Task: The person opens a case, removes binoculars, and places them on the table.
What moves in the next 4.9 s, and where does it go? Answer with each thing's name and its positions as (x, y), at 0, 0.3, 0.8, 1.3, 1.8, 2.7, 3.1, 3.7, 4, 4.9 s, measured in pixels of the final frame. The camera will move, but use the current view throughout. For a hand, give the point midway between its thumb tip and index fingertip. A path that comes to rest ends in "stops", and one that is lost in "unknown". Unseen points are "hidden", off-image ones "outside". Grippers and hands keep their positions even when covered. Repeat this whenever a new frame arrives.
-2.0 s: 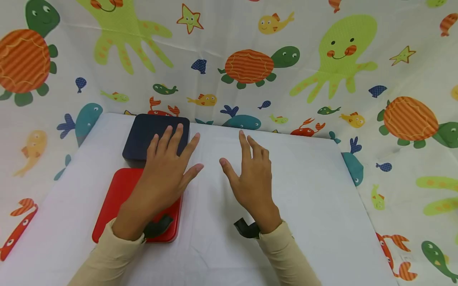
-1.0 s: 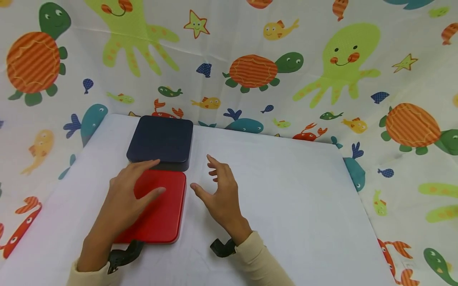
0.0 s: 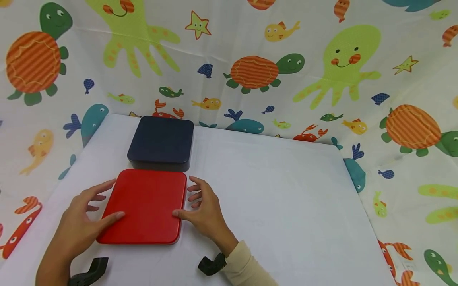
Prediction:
red square tin lid: (144, 206) (144, 206) (143, 206) (143, 205) (155, 204) (205, 201) (220, 204) (235, 208) stops
left hand: (112, 197) (113, 200) (113, 200) (109, 202) (121, 200) (176, 196) (194, 199) (211, 203) stops
right hand: (175, 195) (173, 199) (173, 201) (172, 200) (185, 198) (232, 200) (247, 204) (259, 207) (260, 208) (257, 212)

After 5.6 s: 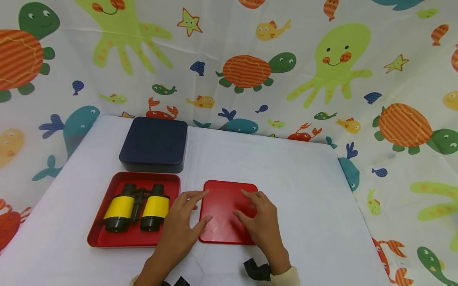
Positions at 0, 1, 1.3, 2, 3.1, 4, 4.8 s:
yellow and black binoculars: (137, 207) (137, 207) (137, 207) (137, 207) (142, 210) (141, 204) (148, 196)
left hand: (205, 206) (149, 199) (139, 201) (125, 207) (118, 214) (112, 211) (118, 202)
right hand: (233, 202) (189, 201) (175, 202) (154, 204) (155, 209) (156, 203) (164, 197)

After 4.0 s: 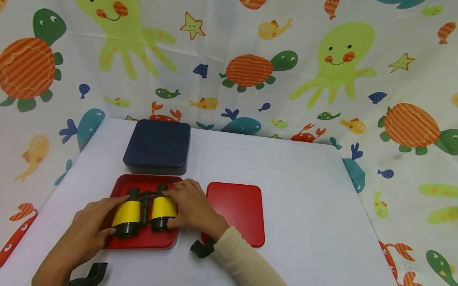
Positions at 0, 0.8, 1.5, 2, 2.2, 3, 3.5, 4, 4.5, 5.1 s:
yellow and black binoculars: (145, 209) (152, 201) (192, 204) (219, 203) (228, 203) (263, 209) (280, 212) (297, 214) (306, 216) (306, 215)
left hand: (117, 216) (123, 208) (166, 210) (194, 207) (204, 205) (242, 208) (261, 210) (279, 212) (289, 214) (286, 209)
right hand: (160, 208) (168, 202) (208, 208) (234, 208) (243, 208) (279, 213) (296, 216) (311, 220) (320, 221) (316, 214)

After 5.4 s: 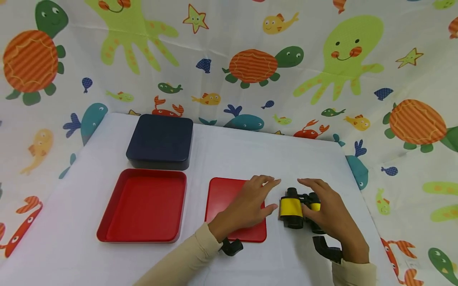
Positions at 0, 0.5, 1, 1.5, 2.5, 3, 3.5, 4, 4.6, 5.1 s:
navy square tin lid: (160, 138) (160, 138) (160, 138) (160, 138) (160, 139) (160, 136) (167, 135) (194, 137) (216, 142) (230, 147)
left hand: (276, 195) (239, 183) (207, 175) (173, 154) (135, 142) (136, 143) (142, 143) (171, 144) (195, 148) (211, 152)
right hand: (296, 193) (254, 176) (223, 162) (199, 152) (180, 145) (180, 144) (188, 144) (213, 148) (233, 153) (247, 157)

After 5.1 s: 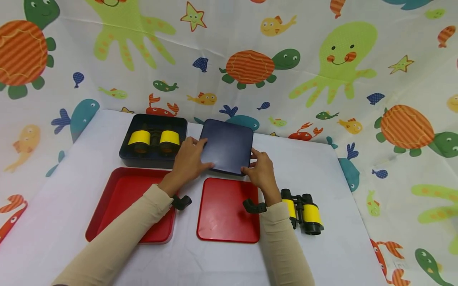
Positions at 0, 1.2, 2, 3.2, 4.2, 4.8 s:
left hand: (206, 152) (209, 156) (209, 149) (139, 134) (133, 139) (131, 142)
right hand: (242, 158) (244, 159) (223, 145) (168, 143) stops

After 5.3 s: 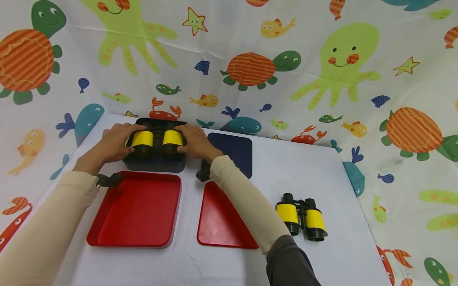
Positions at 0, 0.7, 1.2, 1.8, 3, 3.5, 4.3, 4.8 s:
yellow and black binoculars: (158, 140) (170, 136) (184, 137) (200, 139) (232, 145) (243, 150) (258, 155) (267, 157)
left hand: (134, 139) (145, 136) (160, 138) (178, 138) (213, 144) (225, 148) (241, 152) (251, 154)
right hand: (171, 138) (183, 135) (198, 137) (214, 140) (246, 149) (257, 153) (273, 158) (283, 160)

